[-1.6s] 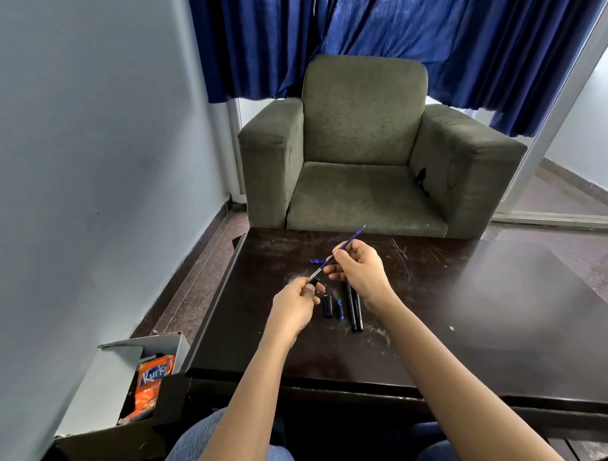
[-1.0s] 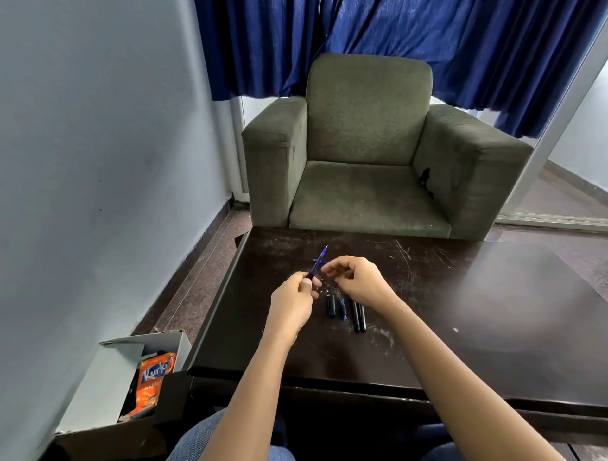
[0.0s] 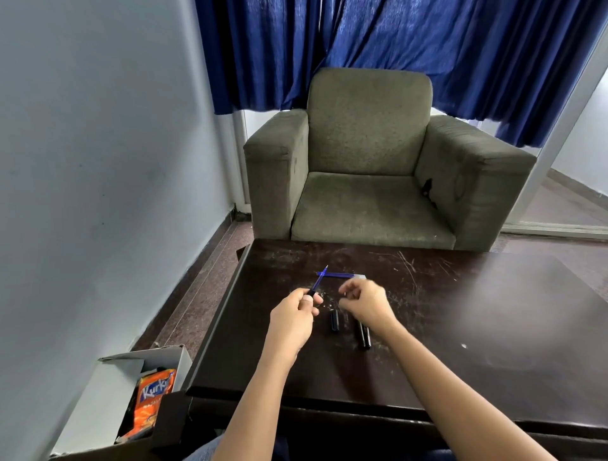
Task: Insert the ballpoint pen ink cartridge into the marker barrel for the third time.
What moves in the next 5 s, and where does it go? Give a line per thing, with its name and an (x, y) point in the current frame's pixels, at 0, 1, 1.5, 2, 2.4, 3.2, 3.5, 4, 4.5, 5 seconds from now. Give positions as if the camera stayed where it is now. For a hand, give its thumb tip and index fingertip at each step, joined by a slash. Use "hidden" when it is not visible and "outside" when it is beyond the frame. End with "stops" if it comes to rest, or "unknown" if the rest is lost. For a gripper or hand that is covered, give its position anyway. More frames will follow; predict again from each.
black marker barrel: (310, 295) (312, 297) (313, 296) (314, 294) (314, 292) (313, 295) (314, 294) (318, 284) stops
left hand: (301, 292)/(319, 298) (305, 293)/(321, 298) (305, 291)/(323, 301) (304, 284)/(321, 301) (314, 288)/(320, 299) (324, 290)/(315, 286) (319, 287)/(317, 289) (317, 280)/(312, 282) (312, 281)/(323, 292) (317, 281)/(330, 291)
right hand: (344, 303)/(341, 295) (333, 269)/(341, 256) (326, 274)/(330, 264) (325, 277)/(325, 266) (324, 274)/(327, 267) (324, 273)/(329, 267) (324, 274)/(329, 267) (325, 271)/(331, 266) (321, 272)/(326, 269) (332, 269)/(327, 260)

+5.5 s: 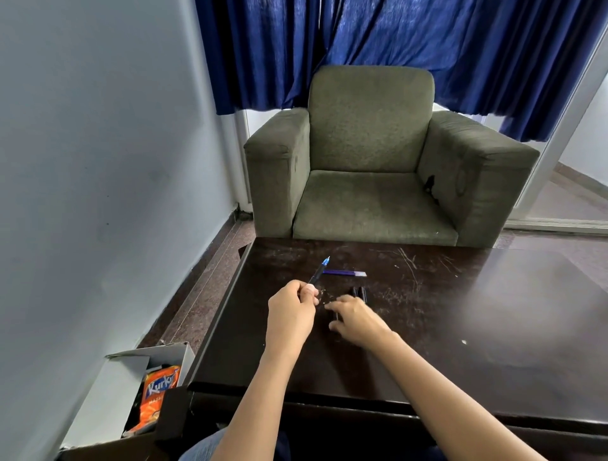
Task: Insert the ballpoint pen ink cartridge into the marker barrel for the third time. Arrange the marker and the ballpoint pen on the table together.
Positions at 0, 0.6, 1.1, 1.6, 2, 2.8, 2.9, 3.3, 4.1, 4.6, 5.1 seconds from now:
black marker barrel: (311, 283) (313, 284) (322, 285) (325, 294) (331, 297) (341, 300) (342, 300) (348, 301) (331, 304) stops
black marker cap: (335, 317) (342, 266) (348, 263) (341, 280) (338, 281) (343, 292) (343, 292) (346, 293) (330, 293) (334, 294) (336, 294)
black capped marker: (354, 293) (354, 293) (354, 293) (354, 293) (354, 293) (354, 293) (354, 293) (354, 293) (336, 310) (342, 311) (342, 313)
black capped marker: (362, 294) (362, 294) (362, 294) (362, 294) (362, 294) (378, 307) (377, 307) (373, 306) (342, 307) (346, 307) (350, 307)
left hand: (305, 282)/(316, 290) (307, 284)/(316, 291) (314, 287)/(323, 294) (318, 292)/(325, 302) (319, 302)/(327, 305) (335, 302)/(331, 303) (338, 301)/(332, 304) (351, 303)/(337, 300) (327, 305)/(322, 301) (334, 305)/(326, 298) (335, 306)/(326, 299)
right hand: (331, 323)/(326, 303) (342, 269)/(334, 264) (348, 263)/(340, 263) (332, 282)/(327, 284) (362, 274)/(363, 263) (372, 316)/(370, 308) (374, 312)/(368, 308) (370, 310)/(368, 309) (334, 309)/(339, 310) (337, 310)/(345, 309) (345, 315)/(352, 309)

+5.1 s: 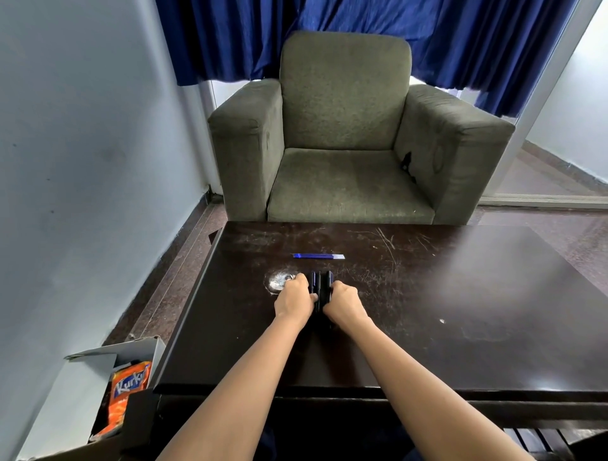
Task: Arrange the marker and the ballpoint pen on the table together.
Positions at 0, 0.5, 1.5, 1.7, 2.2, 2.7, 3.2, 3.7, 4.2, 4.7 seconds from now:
bunch of blue pen refills: (318, 256) (318, 256) (314, 254) (318, 255) (369, 283) (372, 286) stops
left hand: (313, 292)/(304, 285) (312, 291)/(305, 285) (306, 276)/(299, 275) (308, 273)/(301, 272) (360, 304)/(352, 293) (378, 321)/(367, 289) (377, 318)/(368, 297) (377, 316)/(368, 296) (369, 315)/(357, 286) (374, 305)/(361, 284)
right hand: (324, 301)/(331, 294) (321, 300)/(327, 295) (331, 256)/(323, 247) (340, 257)/(329, 256) (385, 291)/(384, 285) (381, 294)/(380, 294) (383, 293)/(380, 292) (380, 293)/(381, 292) (383, 296)/(379, 292) (378, 295)/(374, 291)

